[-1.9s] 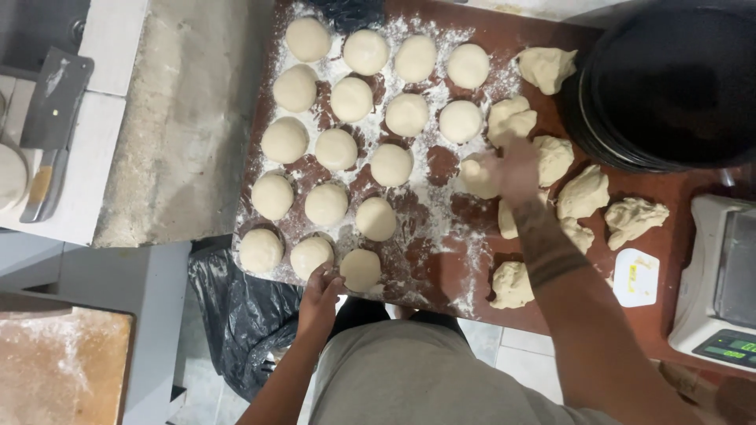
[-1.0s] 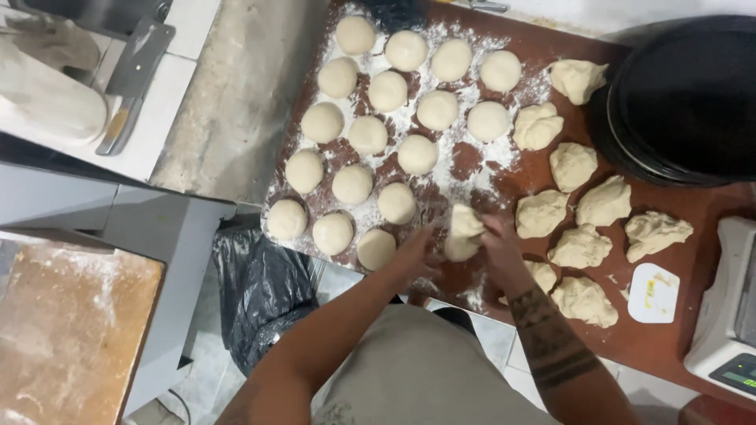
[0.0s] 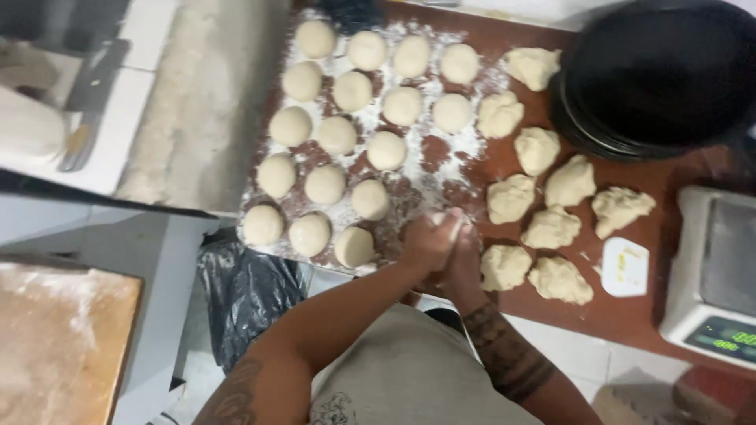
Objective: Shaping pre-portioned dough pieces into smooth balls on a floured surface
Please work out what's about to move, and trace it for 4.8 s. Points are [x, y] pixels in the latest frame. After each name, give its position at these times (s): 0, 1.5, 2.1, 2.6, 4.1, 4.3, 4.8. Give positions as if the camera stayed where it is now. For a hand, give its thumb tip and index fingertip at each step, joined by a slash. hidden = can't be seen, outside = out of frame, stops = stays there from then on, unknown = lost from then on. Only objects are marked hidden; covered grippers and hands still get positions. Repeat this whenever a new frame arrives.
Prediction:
pale dough piece: [444, 230] [437, 244] [430, 253] [441, 223] [431, 223] [427, 220] [416, 214]
left hand: [462, 217]/[448, 235] [445, 210]/[437, 216] [413, 217]/[415, 225] [419, 209]/[421, 209] [406, 182]/[403, 178] [416, 194]/[412, 197] [400, 194]/[400, 202]
right hand: [458, 216]/[459, 214] [442, 225]/[452, 216] [430, 242]/[434, 239] [437, 230]/[449, 212] [426, 211]/[434, 206] [430, 200]/[431, 194] [419, 205]/[417, 199]

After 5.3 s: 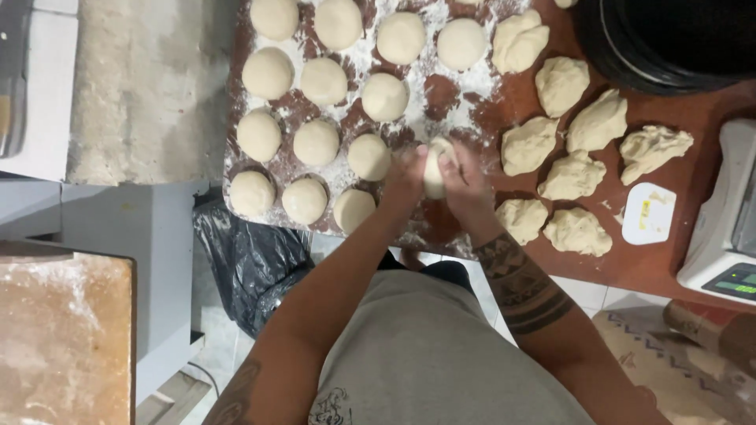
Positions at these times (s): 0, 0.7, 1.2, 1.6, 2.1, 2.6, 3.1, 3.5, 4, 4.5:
pale dough piece: [437, 168] [435, 178] [432, 201] [429, 211] [434, 207] [429, 227] [424, 213] [425, 213] [423, 207] [431, 196]
left hand: [419, 152]/[418, 153] [419, 160]/[425, 158] [411, 166]/[439, 166] [410, 174]/[433, 178] [416, 170]/[439, 179] [443, 181]/[443, 195] [419, 181]/[431, 187] [407, 180]/[424, 187] [414, 176]/[427, 177] [426, 170]/[449, 173]
right hand: [431, 160]/[435, 141] [440, 175]/[447, 171] [427, 208]/[437, 181] [431, 197]/[442, 192] [444, 192]/[449, 197] [415, 215]/[433, 218] [435, 200]/[439, 200] [416, 206]/[432, 212] [424, 196]/[434, 197] [423, 187]/[444, 193]

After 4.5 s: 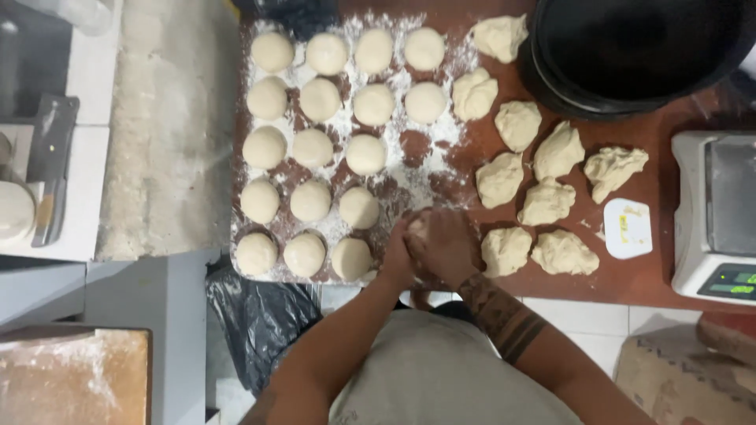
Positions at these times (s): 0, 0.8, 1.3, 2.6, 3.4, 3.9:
pale dough piece: [418, 235] [407, 239] [411, 236] [419, 249] [430, 254] [409, 242]
left hand: [410, 213]/[432, 212] [387, 211]/[407, 207] [401, 222]/[411, 211] [391, 218]/[418, 219] [389, 218]/[412, 220] [423, 244]/[410, 218]
right hand: [408, 227]/[428, 230] [401, 228]/[414, 229] [414, 228]/[420, 227] [415, 243]/[428, 244] [428, 251]/[439, 254] [444, 249]/[449, 242]

